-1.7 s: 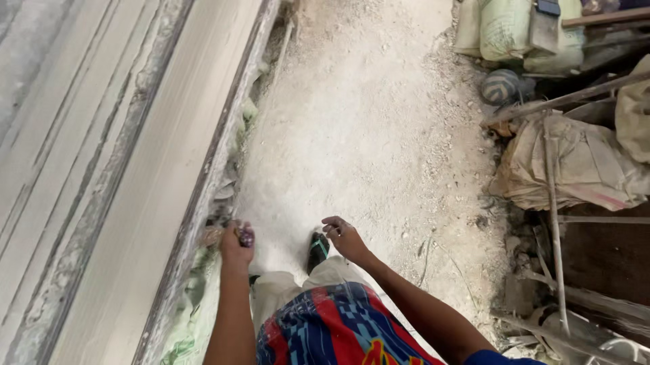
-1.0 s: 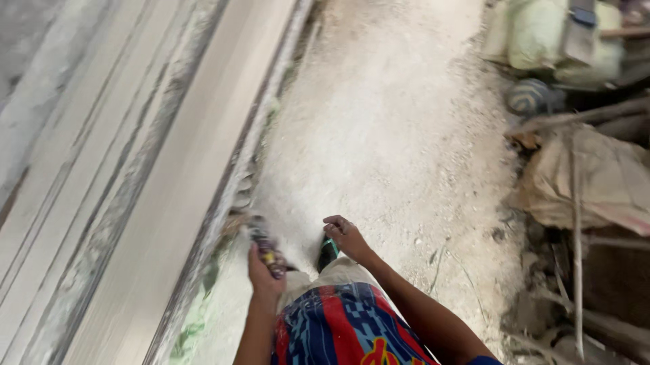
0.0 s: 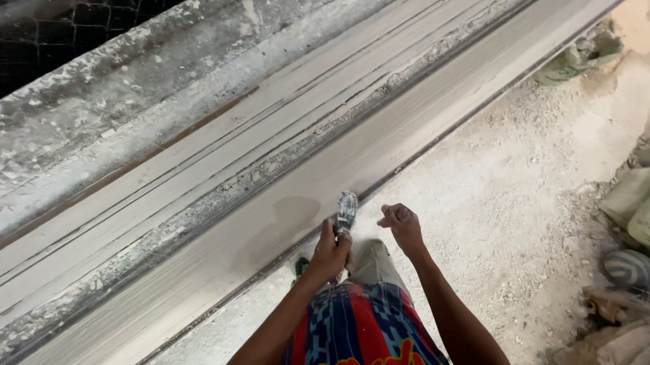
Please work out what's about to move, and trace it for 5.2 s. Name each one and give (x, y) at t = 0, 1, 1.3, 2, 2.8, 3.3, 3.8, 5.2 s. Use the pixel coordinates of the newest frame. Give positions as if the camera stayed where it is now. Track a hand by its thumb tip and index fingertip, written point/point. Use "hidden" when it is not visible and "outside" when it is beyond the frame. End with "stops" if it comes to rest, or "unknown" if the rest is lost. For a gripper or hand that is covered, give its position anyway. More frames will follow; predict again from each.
plaster-caked scraper with purple and yellow handle: (344, 219) (222, 139) (223, 141) (232, 133) (242, 119) (260, 106) (279, 96) (237, 111)
left hand: (349, 235)/(344, 224) (215, 161)/(228, 145) (210, 157)/(235, 146) (232, 143)/(248, 139) (236, 127)/(257, 123) (258, 115)/(271, 115) (276, 109)/(286, 106) (232, 115)/(236, 110)
right hand: (385, 207)/(384, 213) (357, 103)/(358, 84) stops

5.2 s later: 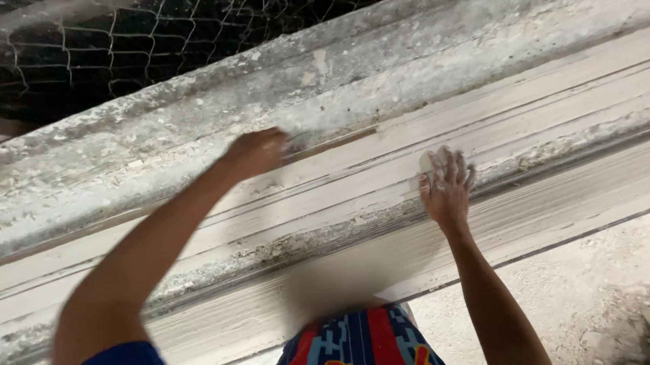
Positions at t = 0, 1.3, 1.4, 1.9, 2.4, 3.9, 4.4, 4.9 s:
plaster-caked scraper with purple and yellow handle: (284, 146) (387, 125) (397, 116) (410, 117) (395, 122) (373, 108) (434, 88) (403, 119)
left hand: (278, 151)/(284, 143) (386, 133)/(382, 125) (397, 128)/(395, 129) (404, 128)/(408, 127) (390, 129)/(400, 125) (389, 119)/(392, 112) (445, 99)/(438, 101) (391, 132)/(410, 122)
right hand: (423, 175)/(431, 153) (421, 177)/(431, 155) (419, 175)/(430, 153) (408, 179)/(418, 155) (514, 136)/(522, 112) (515, 138)/(523, 115) stops

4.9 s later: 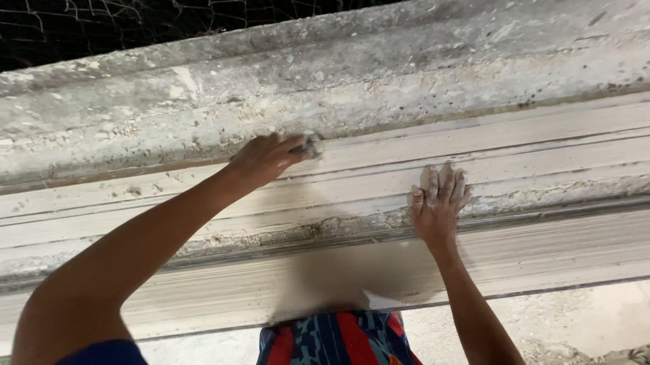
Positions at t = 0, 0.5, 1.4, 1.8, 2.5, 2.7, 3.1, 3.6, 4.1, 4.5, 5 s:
plaster-caked scraper with purple and yellow handle: (306, 147) (347, 145) (327, 140) (365, 132) (373, 134) (372, 139) (362, 137) (418, 127) (489, 113) (463, 129) (440, 129)
left hand: (291, 157)/(312, 151) (327, 155)/(345, 156) (320, 151)/(331, 151) (363, 139)/(357, 134) (349, 144)/(376, 140) (359, 146)/(385, 138) (344, 144)/(373, 137) (405, 134)/(409, 138) (493, 121)/(482, 112) (456, 140)/(456, 143) (427, 139)/(445, 140)
right hand: (417, 192)/(432, 169) (419, 191)/(433, 167) (418, 185)/(432, 163) (419, 184)/(435, 163) (476, 195)/(484, 171) (527, 176)/(553, 150) (532, 177)/(556, 149) (533, 178)/(558, 151) (534, 178)/(560, 152) (527, 182)/(555, 156) (527, 182)/(553, 156)

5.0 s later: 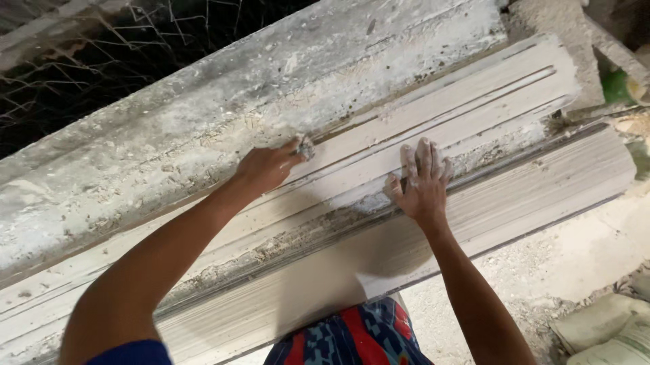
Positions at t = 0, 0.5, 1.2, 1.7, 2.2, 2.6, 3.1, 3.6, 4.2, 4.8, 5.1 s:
plaster-caked scraper with purple and yellow handle: (301, 150) (326, 135) (320, 136) (362, 122) (415, 92) (418, 92) (393, 109) (423, 93) (451, 77) (449, 57) (404, 79)
left hand: (291, 162)/(310, 157) (313, 145)/(328, 146) (306, 151)/(330, 139) (350, 133)/(378, 120) (420, 99)/(414, 84) (423, 98)/(416, 80) (387, 122)/(398, 110) (420, 103)/(431, 102) (455, 87)/(451, 91) (463, 44)/(451, 51) (423, 53)/(412, 60)
right hand: (394, 175)/(407, 146) (386, 176)/(403, 145) (480, 132)/(497, 99) (497, 129)/(507, 99) (501, 129)/(510, 101) (492, 133)/(507, 103) (492, 135)/(507, 103) (488, 135)/(501, 106) (487, 135)/(503, 104) (490, 132)/(507, 100) (494, 126)/(509, 96)

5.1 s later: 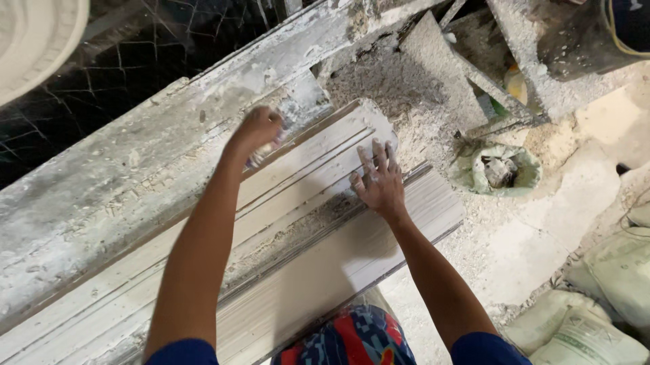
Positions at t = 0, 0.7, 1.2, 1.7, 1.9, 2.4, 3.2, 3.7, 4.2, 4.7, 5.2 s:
plaster-caked scraper with purple and yellow handle: (269, 142) (370, 158) (365, 153) (357, 150) (347, 135) (354, 140) (360, 146) (336, 111) (366, 162) (362, 134) (347, 113)
left hand: (278, 120)/(275, 124) (376, 183)/(373, 161) (385, 166)/(371, 150) (370, 149)/(355, 141) (366, 144)/(354, 142) (360, 135)/(346, 130) (366, 145)/(352, 120) (350, 119)/(336, 116) (373, 184)/(372, 160) (377, 159)/(370, 143) (347, 142)/(352, 107)
right hand: (355, 173)/(360, 146) (388, 134)/(373, 132) (378, 139)/(361, 143) (380, 137)/(357, 140) (387, 142)/(358, 135) (386, 140)/(362, 138) (371, 140)/(355, 143) (376, 136)/(364, 143) (378, 140)/(364, 147) (383, 134)/(364, 139) (382, 120)/(360, 135)

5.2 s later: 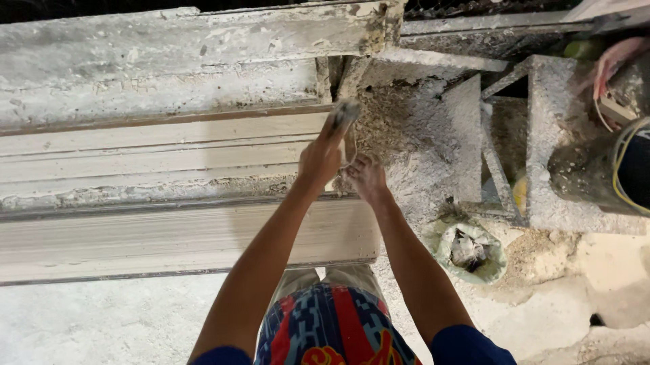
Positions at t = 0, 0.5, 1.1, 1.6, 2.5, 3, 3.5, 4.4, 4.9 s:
plaster-caked scraper with purple and yellow handle: (340, 120) (280, 206) (245, 232) (173, 270) outside outside outside outside outside
left hand: (329, 144)/(347, 117) (283, 226)/(281, 203) (257, 255)/(242, 236) (189, 283)/(155, 275) outside outside outside outside outside
right hand: (373, 143)/(348, 147) (384, 135)/(362, 136) (398, 98)/(406, 98) (266, 192)/(260, 190) outside/(19, 280) outside outside outside outside

